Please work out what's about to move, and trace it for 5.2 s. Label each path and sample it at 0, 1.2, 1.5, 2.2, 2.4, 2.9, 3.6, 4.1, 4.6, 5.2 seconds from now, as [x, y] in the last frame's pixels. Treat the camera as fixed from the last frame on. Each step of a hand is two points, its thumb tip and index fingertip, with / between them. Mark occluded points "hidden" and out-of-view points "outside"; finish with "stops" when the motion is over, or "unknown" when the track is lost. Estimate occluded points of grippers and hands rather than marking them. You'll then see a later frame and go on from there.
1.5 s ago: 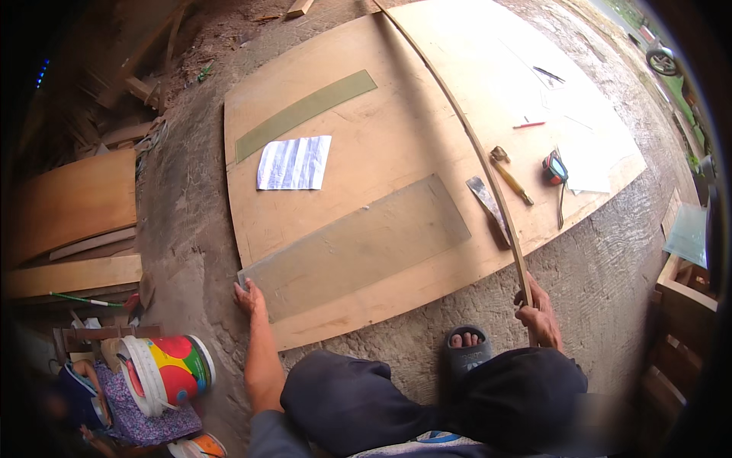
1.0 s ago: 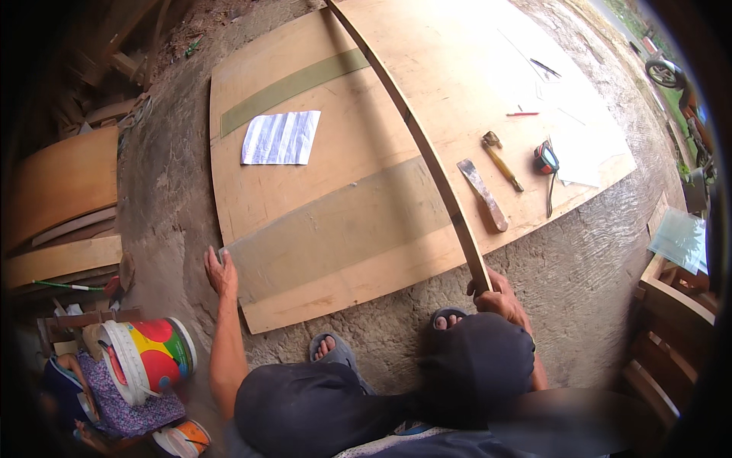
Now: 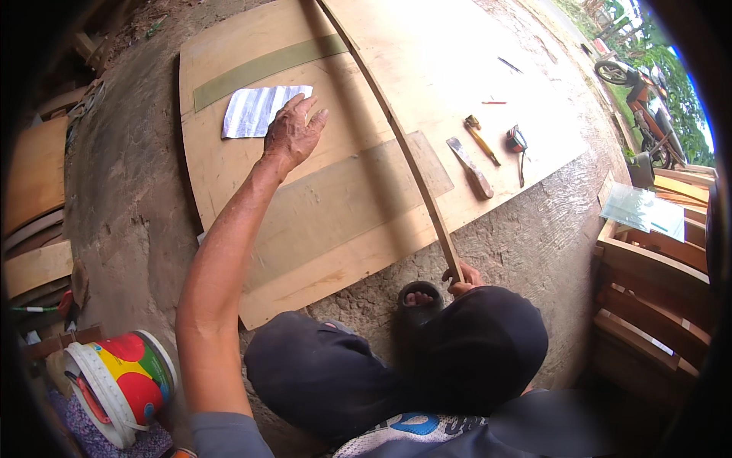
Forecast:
long wooden straightedge: [395, 124] [375, 137] [370, 131] [366, 130] [366, 130] [368, 132] [370, 133] [370, 133] [370, 132] [364, 134]
left hand: [326, 113]/[312, 99] [383, 163]/[353, 142] [393, 165]/[353, 142] stops
right hand: [453, 288]/[446, 270] [425, 296]/[441, 263] [427, 296]/[443, 262] stops

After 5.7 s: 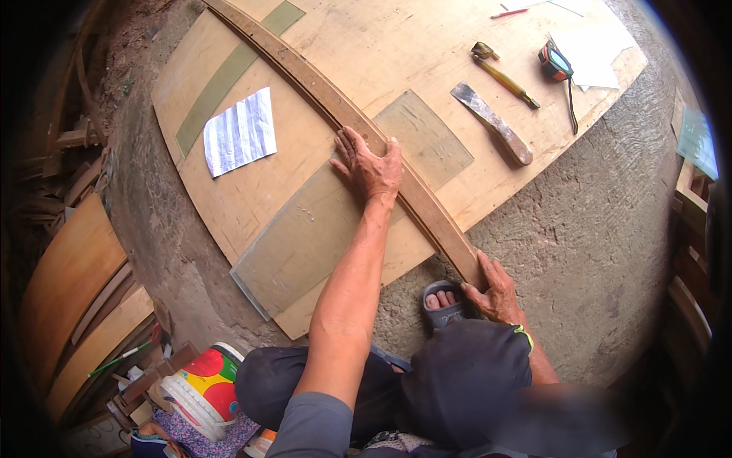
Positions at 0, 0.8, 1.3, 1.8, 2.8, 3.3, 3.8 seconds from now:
long wooden straightedge: [347, 113] [348, 115] [348, 113] [347, 113] [333, 102] [338, 105] [341, 107]
yellow-handled glass cutter: [506, 82] [506, 82] [506, 82] [506, 82] [504, 79] [496, 180] [466, 214]
left hand: [393, 140]/[341, 129] [394, 140]/[342, 129] [394, 140]/[342, 129] [393, 140]/[343, 128] [412, 185]/[362, 127] stops
right hand: [467, 288]/[481, 249] [467, 288]/[480, 248] [467, 287]/[481, 248] [468, 288]/[481, 248] [515, 89]/[513, 81] [474, 169]/[482, 168] [455, 208]/[457, 195]

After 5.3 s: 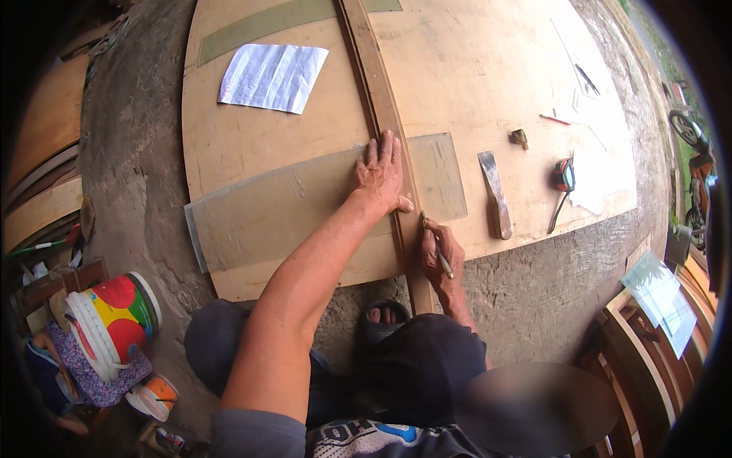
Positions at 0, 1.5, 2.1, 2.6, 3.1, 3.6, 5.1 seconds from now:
long wooden straightedge: [387, 112] [386, 113] [387, 116] [387, 116] [387, 115] [387, 116] [532, 109]
yellow-handled glass cutter: [438, 248] [423, 166] [424, 163] [423, 162] [422, 162] [436, 223] [538, 269]
right hand: [428, 231]/[430, 223] [411, 153]/[414, 151] [412, 151]/[413, 148] [410, 152]/[411, 148] [411, 151]/[410, 148] [422, 209]/[427, 210] [531, 266]/[548, 252]

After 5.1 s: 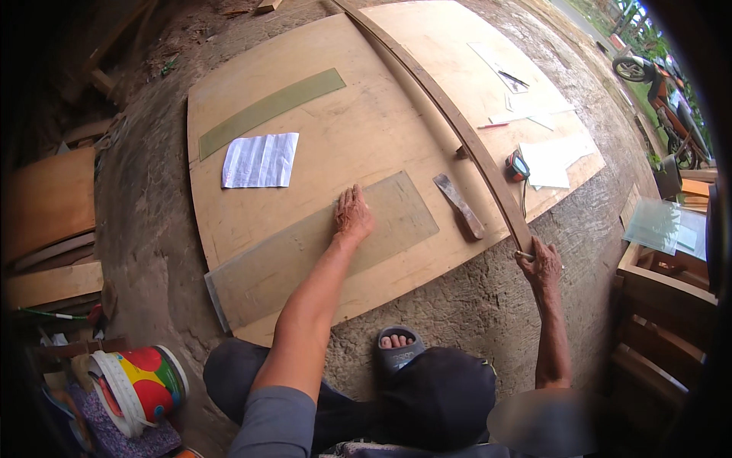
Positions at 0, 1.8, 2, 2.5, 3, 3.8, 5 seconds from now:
long wooden straightedge: [460, 124] [458, 140] stops
wide rectangular glass sheet: [320, 250] [335, 289] [336, 286] [336, 285] [310, 290] [302, 288] [307, 292]
yellow-handled glass cutter: [526, 256] [445, 314] [439, 308] [439, 306] [448, 312] [550, 193] [433, 299]
small clear glass offcut: hidden hidden hidden hidden [425, 261] [550, 166] hidden
left hand: [366, 206]/[355, 185] [397, 309]/[399, 311] [396, 305]/[400, 308] [395, 305]/[401, 309] [389, 306]/[395, 310] [366, 266]/[364, 272] [213, 316]/[216, 316]
right hand: [519, 257]/[530, 238] [432, 305]/[433, 307] [421, 302]/[422, 302] [420, 301]/[419, 300] [437, 296]/[433, 296] [555, 179]/[548, 181] [418, 293]/[419, 297]

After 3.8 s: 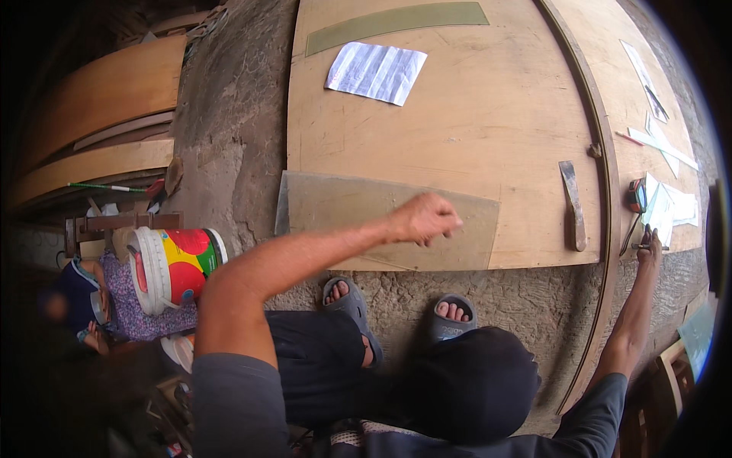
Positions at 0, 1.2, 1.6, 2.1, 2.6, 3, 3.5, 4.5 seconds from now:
wide rectangular glass sheet: [383, 220] [385, 223] [387, 233] [405, 212] [402, 220] [404, 221] [404, 225] [423, 199]
yellow-handled glass cutter: [647, 237] [507, 287] [514, 301] [517, 310] [537, 255] [537, 256] [534, 273] [524, 312]
left hand: [460, 224]/[454, 228] [277, 215]/[280, 216] [281, 211]/[284, 213] [305, 173]/[308, 178] [286, 245]/[291, 248] [289, 244]/[295, 246] [290, 225]/[295, 225] [325, 157]/[323, 162]
right hand: [657, 226]/[651, 225] [496, 274]/[495, 278] [504, 290]/[503, 294] [515, 296]/[516, 296] [532, 235]/[528, 235] [530, 237]/[527, 237] [529, 255]/[527, 255] [518, 303]/[522, 303]

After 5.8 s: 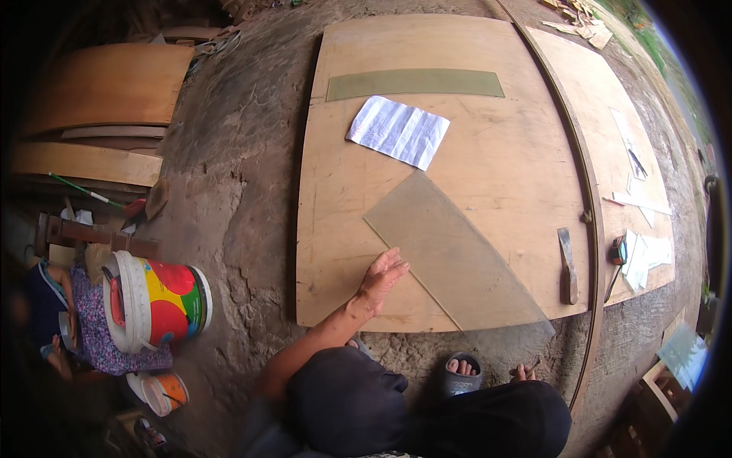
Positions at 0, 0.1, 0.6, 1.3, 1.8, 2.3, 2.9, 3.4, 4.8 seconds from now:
wide rectangular glass sheet: [457, 263] [469, 262] [504, 248] [492, 219] stops
yellow-handled glass cutter: [527, 372] [529, 375] [513, 376] [546, 292] [545, 270] [548, 279] stops
orange, blue and black tape measure: [619, 251] [619, 251] [619, 251] [619, 251] [619, 251] [616, 247] [615, 240] [571, 286] [543, 322]
left hand: [404, 264]/[395, 252] [419, 261]/[411, 247] [479, 215]/[465, 203] [395, 196]/[390, 184] [435, 278]/[441, 256] [450, 335]/[459, 325] [453, 333]/[459, 323] [454, 326]/[459, 320] [449, 291]/[438, 287]
right hand: [520, 365]/[521, 367] [522, 369]/[522, 371] [513, 365]/[507, 371] [540, 298]/[546, 283] [534, 274]/[542, 256] [606, 241]/[622, 231] [605, 238]/[621, 224] [591, 272]/[572, 255] [535, 333]/[533, 312]

